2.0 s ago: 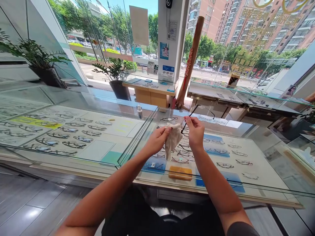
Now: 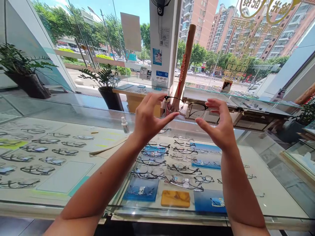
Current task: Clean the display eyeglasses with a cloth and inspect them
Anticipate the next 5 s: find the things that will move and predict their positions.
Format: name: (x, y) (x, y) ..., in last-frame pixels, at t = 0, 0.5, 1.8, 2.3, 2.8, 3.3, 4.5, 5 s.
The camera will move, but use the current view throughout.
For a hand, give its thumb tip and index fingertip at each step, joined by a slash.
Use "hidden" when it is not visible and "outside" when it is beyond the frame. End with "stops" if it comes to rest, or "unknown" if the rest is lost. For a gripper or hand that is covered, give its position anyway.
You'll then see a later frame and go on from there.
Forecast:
right hand: (196, 120)/(207, 101) (195, 114)/(204, 103) stops

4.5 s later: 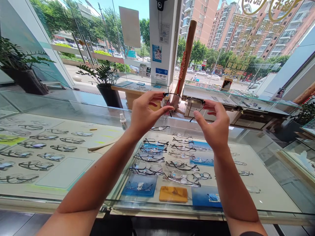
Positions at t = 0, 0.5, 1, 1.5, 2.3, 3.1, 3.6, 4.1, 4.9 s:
right hand: (195, 112)/(203, 102) (196, 112)/(202, 102) (196, 112)/(201, 101) (196, 112)/(202, 101) (196, 111)/(203, 100) (195, 111)/(202, 101) (196, 111)/(203, 100) (195, 111)/(203, 101) (208, 103)/(205, 103)

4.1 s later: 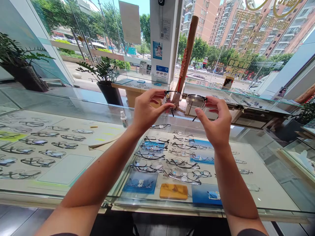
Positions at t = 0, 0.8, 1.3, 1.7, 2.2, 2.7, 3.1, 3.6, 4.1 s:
black thin-rimmed eyeglasses: (185, 100) (184, 99) (185, 99) (185, 100) (185, 101) (184, 101) (186, 115) stops
left hand: (176, 105)/(167, 93) (177, 107)/(165, 90) (176, 107)/(166, 88) (178, 108)/(167, 89) (178, 110)/(168, 91) (179, 110)/(168, 91) (181, 117)/(178, 100) (182, 120)/(179, 100) (183, 122)/(178, 100)
right hand: (197, 109)/(205, 98) (210, 101)/(207, 101) (210, 103)/(209, 102) (208, 103)/(207, 103) (209, 105)/(206, 103) (207, 107)/(205, 104) (192, 114)/(191, 115) (189, 116)/(189, 118) (187, 116)/(185, 118)

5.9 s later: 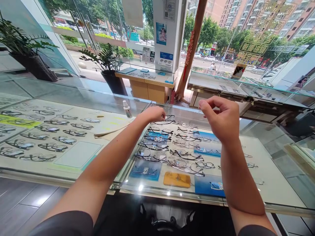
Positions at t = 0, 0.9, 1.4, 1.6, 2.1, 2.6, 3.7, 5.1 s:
black thin-rimmed eyeglasses: (168, 117) (168, 117) (170, 114) (176, 107) (200, 91) (196, 97) (190, 96) (181, 85)
left hand: (163, 120)/(163, 120) (165, 118)/(165, 119) (167, 116)/(165, 117) (173, 108)/(171, 110) (191, 99)/(196, 97) (194, 104)/(191, 103) (190, 101)/(183, 105) (183, 91)/(176, 96)
right hand: (200, 102)/(202, 112) (201, 101)/(203, 113) (200, 101)/(203, 114) (201, 100)/(204, 114) (194, 102)/(195, 107) (193, 106)/(197, 110) (205, 97)/(205, 98) (195, 106)/(195, 100)

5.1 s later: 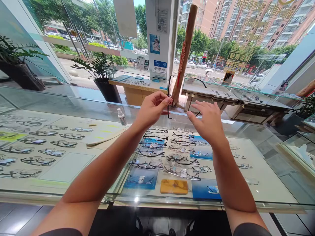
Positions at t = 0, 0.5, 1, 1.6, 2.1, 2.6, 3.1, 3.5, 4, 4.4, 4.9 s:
black thin-rimmed eyeglasses: (171, 98) (179, 109) (194, 121) (197, 121) (186, 127) (177, 133) (185, 129) stops
beige cleaning cloth: (105, 141) (105, 141) (105, 141) (105, 141) (105, 141) (105, 141) (105, 141) (105, 141) (105, 141) (105, 141) (113, 143)
small spray bottle: (122, 117) (122, 117) (124, 115) (126, 113) (155, 130) (163, 134) (159, 129) (156, 126) (121, 115) (117, 117) (117, 118)
left hand: (175, 99)/(170, 103) (184, 110)/(177, 113) (128, 110)/(115, 102) (135, 117)/(130, 115) (152, 111)/(161, 131) (168, 124)/(166, 135) (172, 130)/(167, 139) (158, 118)/(160, 127) (127, 118)/(125, 118) (124, 121)/(120, 118) (126, 130)/(119, 126)
right hand: (187, 112)/(188, 107) (174, 115)/(172, 110) (192, 123)/(187, 125) (195, 123)/(190, 124) (182, 130)/(176, 134) (176, 135)/(170, 142) (184, 128)/(177, 134) stops

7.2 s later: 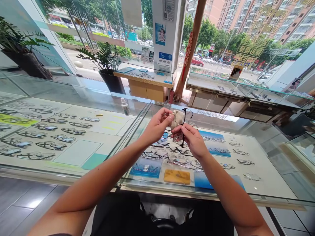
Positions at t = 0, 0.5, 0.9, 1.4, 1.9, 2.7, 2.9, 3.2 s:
black thin-rimmed eyeglasses: (183, 126) (182, 127) (182, 129) (180, 131) (179, 132) (180, 130) (182, 129) (179, 131)
beige cleaning cloth: (177, 119) (176, 119) (183, 123) (180, 124) (170, 131) (172, 128) (174, 128) (170, 131)
left hand: (176, 115)/(173, 117) (179, 121)/(172, 112) (181, 122)/(179, 126) (182, 127)/(178, 127) (178, 120)/(174, 127) (176, 118)/(175, 127) (178, 125)/(178, 123) (179, 121)/(176, 126)
right hand: (181, 126)/(175, 132) (180, 127)/(175, 135) (181, 130)/(175, 137) (179, 131)/(174, 139) (178, 132)/(173, 141) (180, 130)/(175, 139) (182, 129)/(177, 137) (178, 131)/(172, 141)

